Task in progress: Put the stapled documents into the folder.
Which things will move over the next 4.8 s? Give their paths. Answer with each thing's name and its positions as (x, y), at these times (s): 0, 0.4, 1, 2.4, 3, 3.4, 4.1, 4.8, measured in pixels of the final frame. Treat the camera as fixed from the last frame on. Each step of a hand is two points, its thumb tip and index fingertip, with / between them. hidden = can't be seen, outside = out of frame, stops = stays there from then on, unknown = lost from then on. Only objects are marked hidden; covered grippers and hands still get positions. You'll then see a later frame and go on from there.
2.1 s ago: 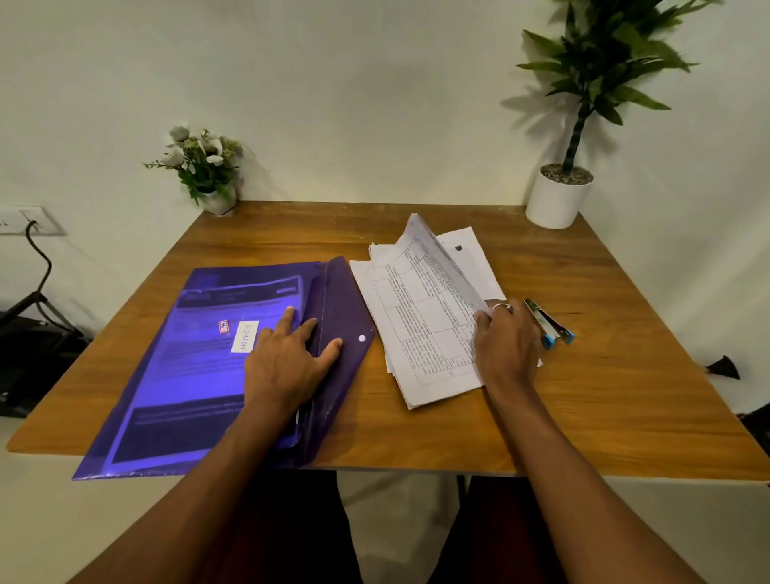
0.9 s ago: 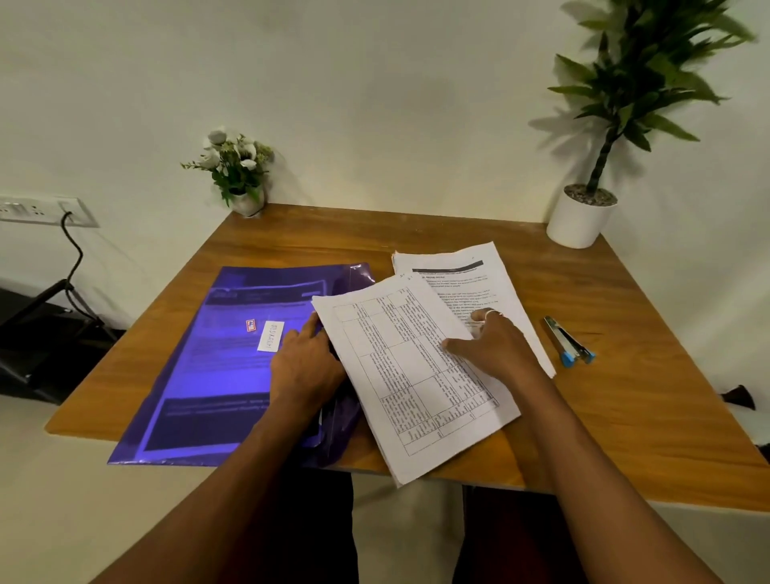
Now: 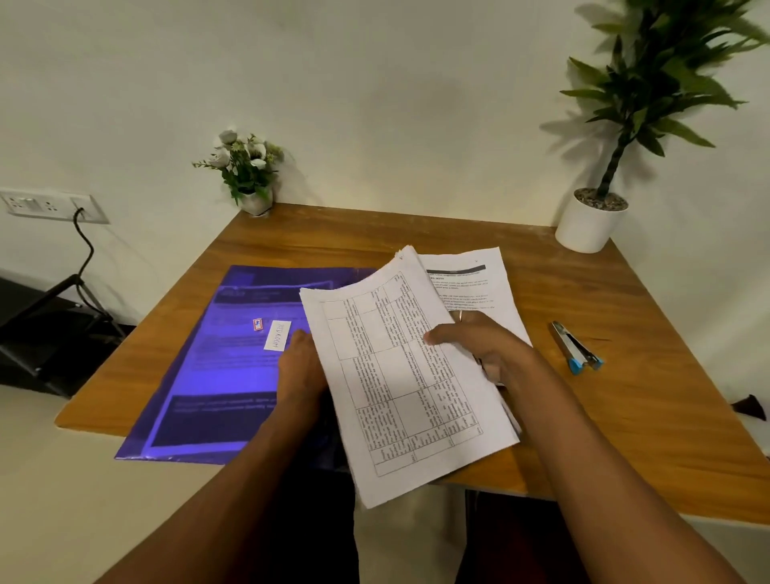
purple translucent plastic folder: (253, 356) (260, 358) (261, 360) (275, 369) (279, 367) (274, 372) (270, 378) (256, 359)
stapled document with printed table: (403, 373) (439, 383) (420, 380) (361, 370) (320, 380) (286, 381) (254, 370) (254, 370)
stapled document with dark header: (473, 287) (473, 287) (473, 287) (473, 287) (473, 287) (473, 287) (461, 308) (452, 309)
left hand: (331, 346)/(328, 348) (320, 344)/(329, 311) (324, 350)/(331, 315) (343, 354)/(348, 306) (340, 350)/(346, 303) (331, 362)/(347, 320) (355, 371)/(381, 354) (341, 351)/(365, 350)
right hand: (424, 342)/(423, 330) (470, 346)/(464, 330) (436, 337)/(429, 329) (384, 341)/(386, 326) (378, 337)/(370, 317) (363, 337)/(360, 326) (488, 325)/(520, 304) (496, 327)/(511, 319)

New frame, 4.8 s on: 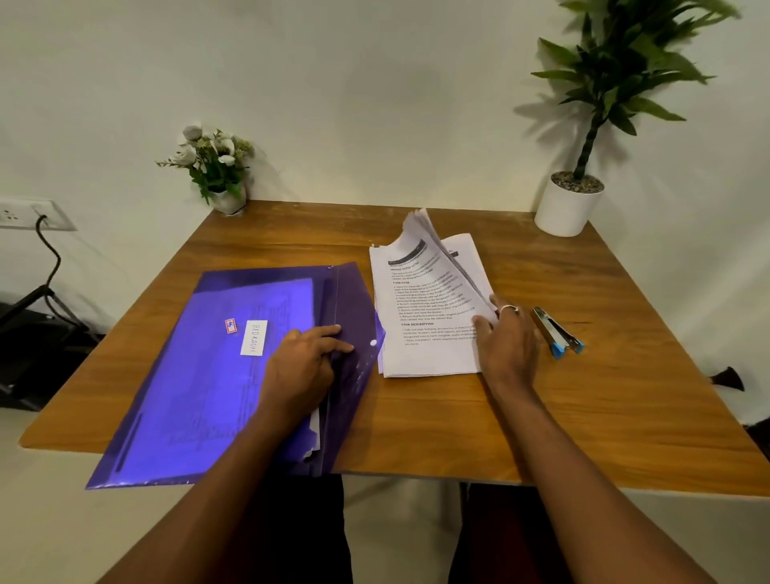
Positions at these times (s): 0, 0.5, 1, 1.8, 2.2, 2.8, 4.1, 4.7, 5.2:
stapled document with dark header: (431, 301) (447, 280) (420, 306) (372, 343) (376, 345) (365, 372) (417, 383) (423, 385) (374, 354)
left hand: (321, 350)/(347, 347) (321, 350)/(347, 348) (320, 356)/(350, 328) (321, 333)/(326, 317) (313, 327)/(327, 312) (306, 318)/(324, 329) (326, 368)/(292, 341) (286, 349)/(289, 346) (287, 360)/(285, 361)
right hand: (478, 316)/(493, 307) (510, 298)/(508, 297) (487, 321)/(480, 317) (434, 338)/(439, 328) (423, 319)/(440, 292) (404, 344)/(397, 327) (443, 346)/(444, 336) (449, 361)/(437, 347) (386, 304)/(395, 304)

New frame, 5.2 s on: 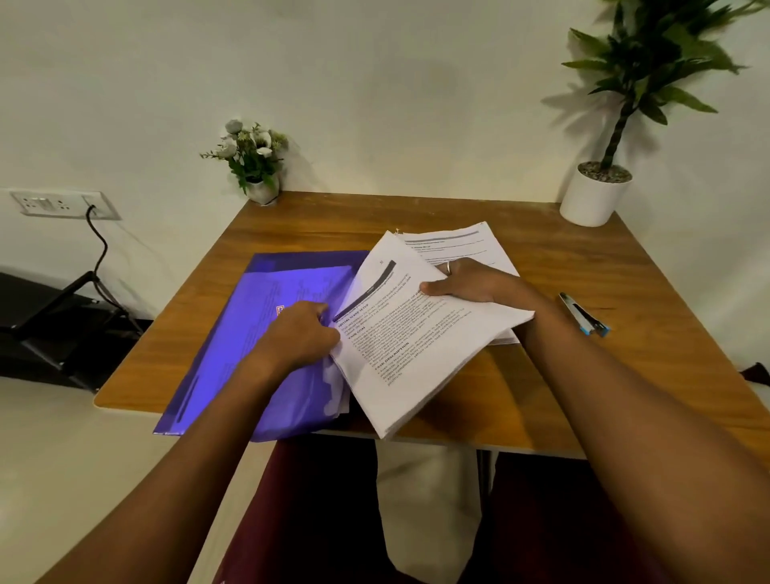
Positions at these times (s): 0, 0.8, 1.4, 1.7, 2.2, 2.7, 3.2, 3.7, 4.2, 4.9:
purple translucent plastic folder: (279, 337) (296, 330) (305, 325) (296, 331) stops
stapled document with dark header: (411, 328) (355, 327) (303, 337) (285, 339) stops
stapled document with gray header: (472, 249) (472, 249) (472, 249) (472, 249) (468, 265) (477, 262) (489, 252) (462, 310) (437, 324) (443, 330)
left hand: (329, 334)/(326, 336) (333, 317)/(324, 336) (345, 316)/(339, 328) (367, 346)/(366, 321) (371, 342)/(391, 324) (364, 345)/(381, 321) (374, 335)/(390, 297) (355, 302)/(369, 297) (338, 311)/(354, 306) (358, 317)/(374, 316)
right hand: (418, 286)/(426, 286) (376, 299)/(377, 306) (348, 312)/(372, 277) (438, 296)/(441, 285) (481, 297)/(520, 279) (524, 288)/(529, 288) (539, 296)/(535, 291) (493, 326)/(489, 324) (473, 311)/(480, 300) (456, 310)/(463, 277)

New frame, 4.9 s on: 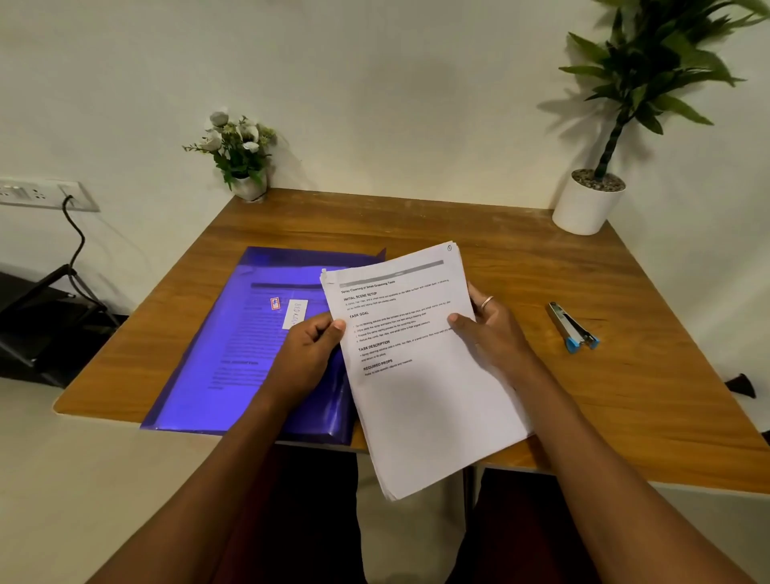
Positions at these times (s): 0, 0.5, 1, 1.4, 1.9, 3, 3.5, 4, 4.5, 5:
stapled document with gray header: (419, 361) (418, 362) (441, 363) (441, 365) (460, 443) (432, 391) (454, 346) (414, 336) (447, 357) (443, 360)
left hand: (342, 323)/(359, 322) (350, 319)/(363, 309) (355, 321)/(352, 293) (362, 328)/(365, 300) (376, 339)/(383, 327) (352, 335)/(363, 338) (351, 330)/(383, 329) (337, 353)/(319, 323) (341, 339)/(319, 320) (328, 322)/(322, 334)
right hand: (445, 318)/(452, 284) (456, 309)/(461, 295) (484, 310)/(488, 291) (480, 312)/(476, 292) (447, 332)/(434, 330) (449, 306)/(446, 312) (481, 316)/(473, 296) (447, 316)/(449, 307) (477, 328)/(479, 317) (475, 330)/(480, 319)

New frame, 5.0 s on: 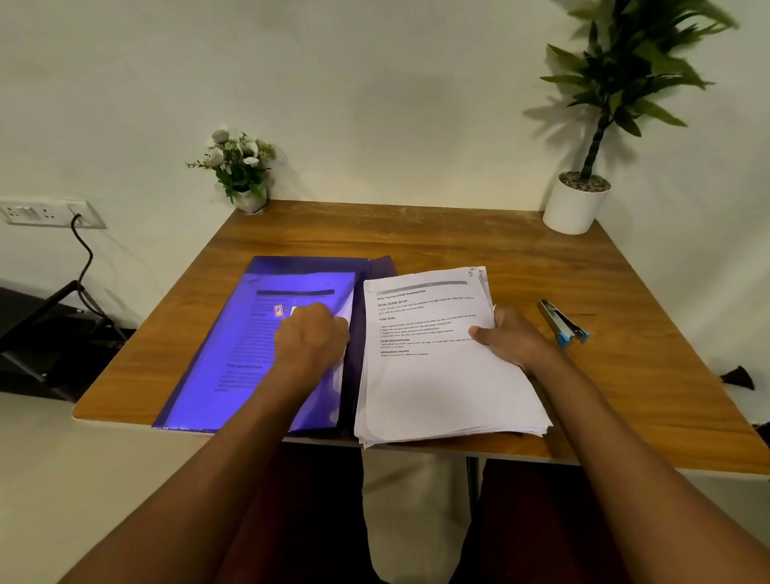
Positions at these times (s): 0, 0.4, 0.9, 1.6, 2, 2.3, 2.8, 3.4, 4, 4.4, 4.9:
purple translucent plastic folder: (274, 341) (273, 340) (271, 335) (287, 338) (286, 330) (299, 326) (302, 327) (302, 337) (291, 337) stops
stapled document with gray header: (439, 358) (428, 354) (431, 355) (397, 323) (390, 330) (345, 331) (310, 338) (298, 344) stops
left hand: (329, 324)/(323, 336) (333, 325)/(326, 335) (316, 310)/(316, 320) (327, 329)/(334, 320) (319, 342)/(323, 317) (337, 332)/(341, 316) (341, 338)/(344, 335) (370, 343)/(346, 311) (332, 328)/(330, 313) (320, 327)/(326, 312) (321, 326)/(328, 315)
right hand: (469, 328)/(474, 317) (450, 327)/(446, 314) (433, 325)/(427, 314) (428, 279)/(435, 277) (428, 288)/(448, 274) (391, 301)/(399, 289) (370, 310)/(397, 273) (414, 322)/(416, 322) (347, 316)/(351, 324) (343, 319)/(344, 331) (338, 320)/(346, 333)

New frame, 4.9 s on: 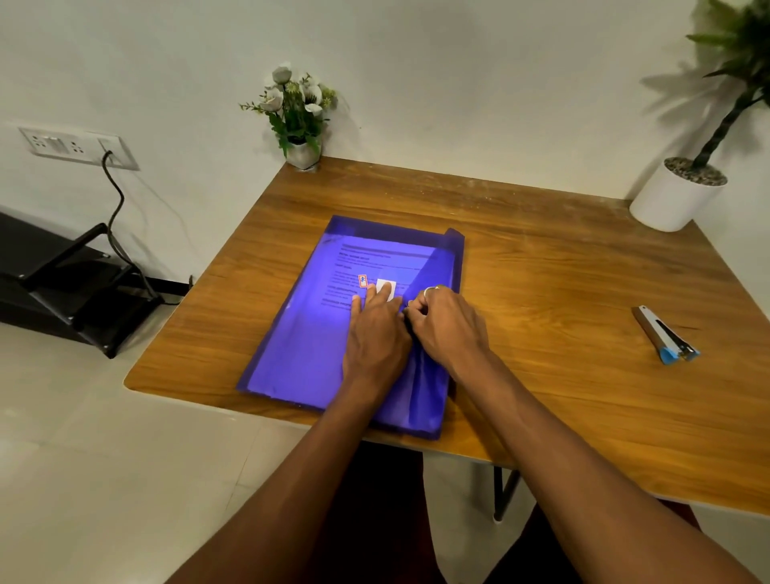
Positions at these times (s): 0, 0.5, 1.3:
purple translucent plastic folder: (360, 320) (364, 322) (478, 331)
stapled document with gray header: (355, 323) (357, 325) (461, 332)
left hand: (394, 312)/(398, 298) (359, 301)/(347, 280) (502, 325)/(476, 297)
right hand: (414, 307)/(423, 322) (415, 335)/(427, 305) (540, 329)/(545, 302)

